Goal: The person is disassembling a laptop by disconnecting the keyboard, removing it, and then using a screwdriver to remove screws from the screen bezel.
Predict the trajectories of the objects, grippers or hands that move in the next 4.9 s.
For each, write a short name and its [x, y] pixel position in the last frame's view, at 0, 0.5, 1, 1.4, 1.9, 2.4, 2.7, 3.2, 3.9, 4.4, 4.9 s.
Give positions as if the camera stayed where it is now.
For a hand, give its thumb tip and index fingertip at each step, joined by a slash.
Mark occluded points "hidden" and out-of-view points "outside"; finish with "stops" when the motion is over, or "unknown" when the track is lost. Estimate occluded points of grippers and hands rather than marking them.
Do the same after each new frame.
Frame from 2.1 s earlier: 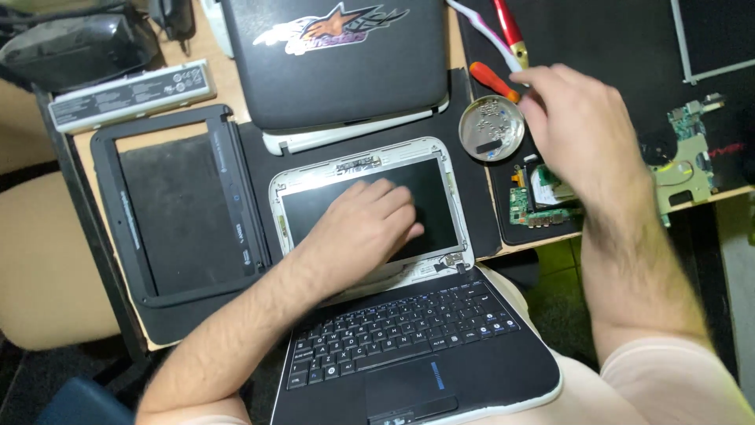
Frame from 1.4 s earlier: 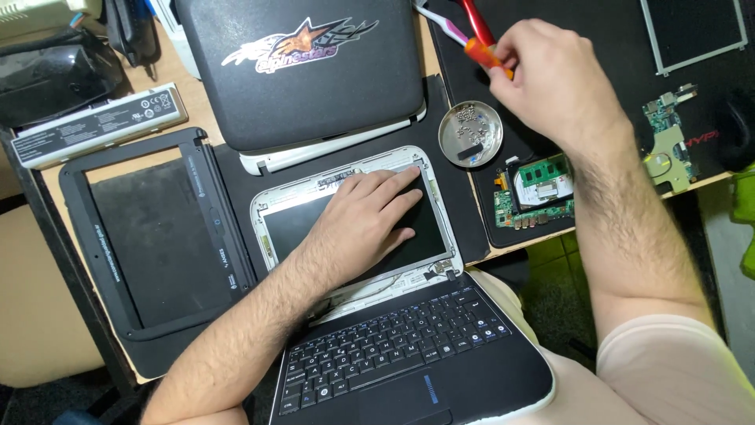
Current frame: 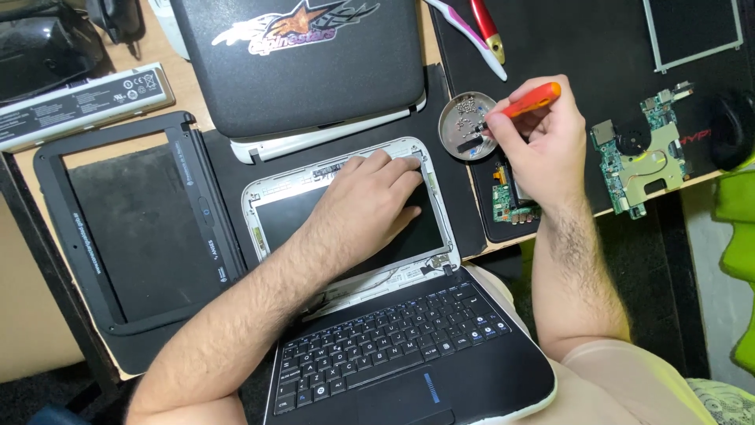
orange-red handled screwdriver: [517, 109] [521, 108] [467, 134] [471, 133] [470, 139] [482, 124] [462, 131] [454, 132] [433, 147] [434, 138] [443, 133]
left hand: [414, 209]/[415, 180] [415, 187]/[415, 170] [415, 170]/[414, 163] [413, 170]/[409, 167] [412, 167]/[409, 166] [418, 186]/[414, 168] [416, 192]/[418, 171] [417, 193]/[419, 165] [418, 189]/[418, 167] stops
right hand: [491, 116]/[513, 98] [492, 115]/[513, 97] [448, 140]/[467, 116] [450, 140]/[471, 115] [447, 146]/[469, 121] [458, 130]/[489, 95] [446, 137]/[472, 95] [438, 140]/[463, 93] [421, 143]/[416, 123] [423, 144]/[432, 120] [433, 137]/[457, 113]

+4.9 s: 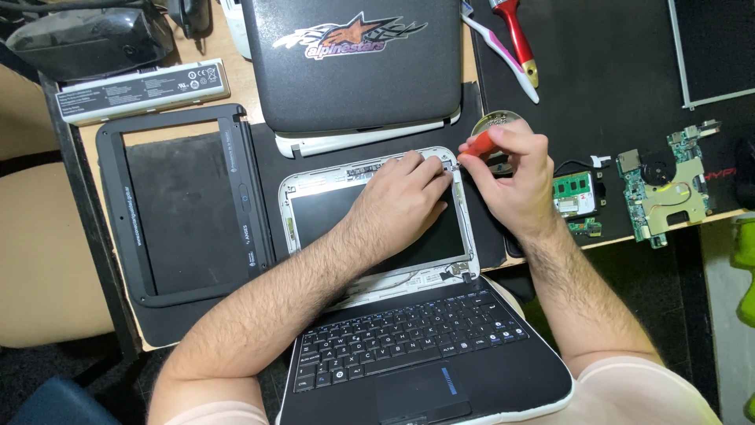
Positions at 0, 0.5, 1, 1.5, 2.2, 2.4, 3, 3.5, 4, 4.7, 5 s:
orange-red handled screwdriver: [474, 148] [473, 145] [479, 149] [470, 151] [474, 146] [478, 153] [577, 119] [544, 118] [540, 118] [556, 118] [560, 115]
left hand: [439, 204]/[441, 182] [440, 204]/[442, 181] [439, 204]/[442, 182] [439, 205]/[442, 182] [439, 205]/[442, 182] [439, 206]/[441, 181] [450, 219]/[452, 169] stops
right hand: [464, 151]/[490, 131] [465, 152]/[486, 125] [463, 152]/[491, 131] [458, 152]/[478, 138] [464, 151]/[484, 134] [467, 154]/[494, 137] [560, 115]/[624, 95] [526, 130]/[581, 96] [519, 129]/[569, 98] [536, 128]/[593, 95] [539, 124]/[598, 91]

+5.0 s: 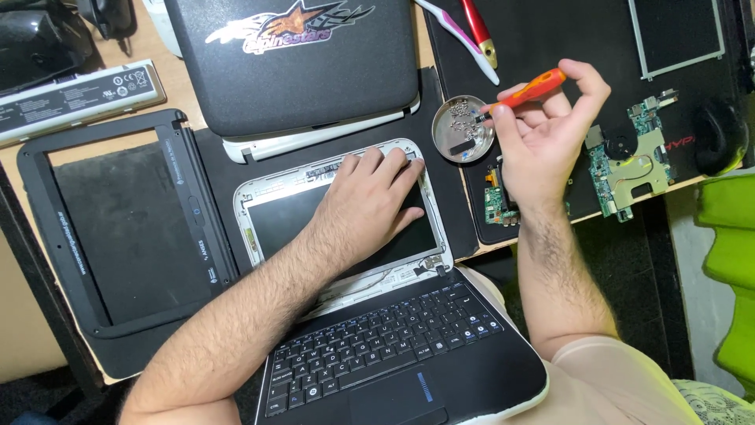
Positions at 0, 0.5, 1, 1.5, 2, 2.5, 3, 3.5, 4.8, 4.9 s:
orange-red handled screwdriver: [520, 96] [510, 102] [470, 196] [305, 244] [253, 268] [253, 266] [251, 326] [239, 333] [253, 325] [248, 326]
left hand: [420, 212]/[416, 163] [419, 211]/[412, 164] [379, 247]/[383, 219] [263, 315]/[259, 315] [254, 324]/[262, 324] [257, 319]/[265, 320] [265, 327]/[272, 317] [271, 327]/[270, 324] [260, 327]/[263, 328] [264, 326]/[264, 327]
right hand: [500, 106]/[556, 69] [492, 113]/[543, 72] [454, 211]/[486, 159] [313, 266]/[295, 203] [264, 289]/[237, 239] [265, 286]/[236, 240] [265, 327]/[241, 332] [254, 330]/[222, 344] [265, 333]/[237, 337] [265, 327]/[239, 338]

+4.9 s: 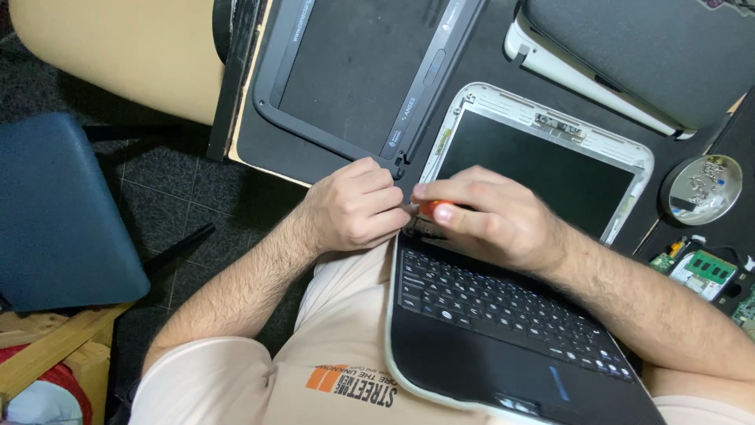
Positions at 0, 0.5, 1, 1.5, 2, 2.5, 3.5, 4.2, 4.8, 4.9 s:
orange-red handled screwdriver: [431, 209] [429, 222] [436, 211] [678, 259] [752, 264] outside outside outside outside outside
left hand: [415, 217]/[397, 216] [413, 219]/[391, 219] [414, 217]/[401, 217] [432, 201]/[434, 195] [463, 194]/[463, 195] [595, 177]/[570, 182] [571, 201]/[534, 194] [570, 204]/[532, 194] [569, 146]/[561, 144] [565, 123]/[563, 124]
right hand: [431, 220]/[432, 214] [428, 231]/[418, 230] [438, 221]/[441, 209] [677, 255]/[732, 245] [750, 258]/outside outside outside outside outside outside

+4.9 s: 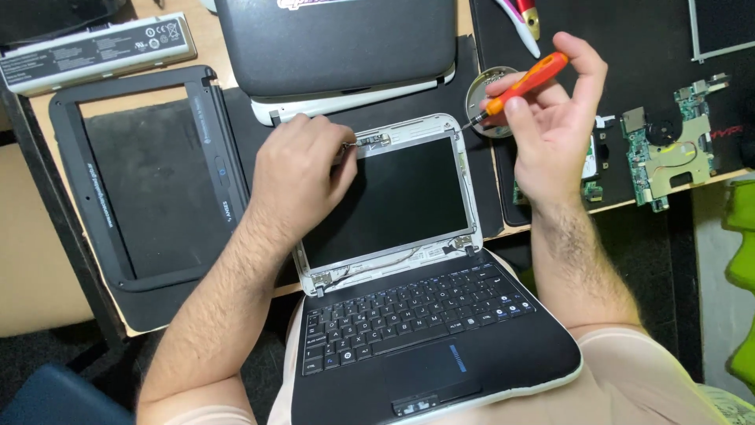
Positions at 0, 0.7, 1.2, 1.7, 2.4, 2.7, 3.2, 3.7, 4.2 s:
orange-red handled screwdriver: [517, 91] [295, 122] [281, 132] [283, 133] [283, 136] [283, 136] [282, 138] [279, 149] hidden
left hand: [350, 147]/[346, 150] [281, 203]/[274, 210] [280, 203]/[274, 203] [281, 204]/[273, 189] [280, 203]/[268, 184] [281, 202]/[272, 185] [283, 201]/[274, 190] [282, 201]/[273, 190] [286, 205]/[275, 196]
right hand: [513, 97]/[556, 44] [291, 137]/[283, 78] [278, 146]/[264, 95] [277, 150]/[264, 98] [277, 152]/[263, 103] [278, 152]/[264, 104] [277, 154]/[265, 103] [275, 163]/[263, 124] [262, 182]/[217, 175]

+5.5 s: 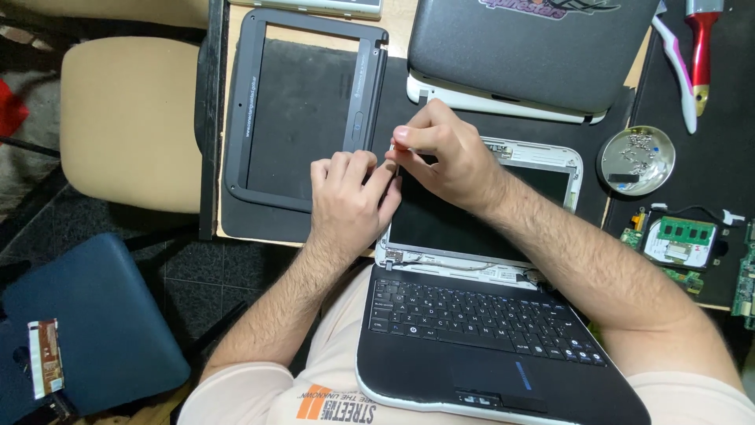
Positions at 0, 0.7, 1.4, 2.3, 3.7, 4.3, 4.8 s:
orange-red handled screwdriver: [400, 146] hidden hidden [730, 148] [731, 153] [748, 159] [672, 171]
left hand: [393, 178]/[391, 169] [393, 179]/[390, 171] [392, 178]/[391, 171] [398, 175]/[401, 161] [398, 177]/[397, 163] [409, 178]/[407, 168] [548, 209]/[554, 187]
right hand: [393, 149]/[392, 134] [392, 146]/[387, 136] [391, 153]/[393, 141] [685, 150]/outside [701, 155]/outside [714, 159]/outside [656, 174]/[727, 143]

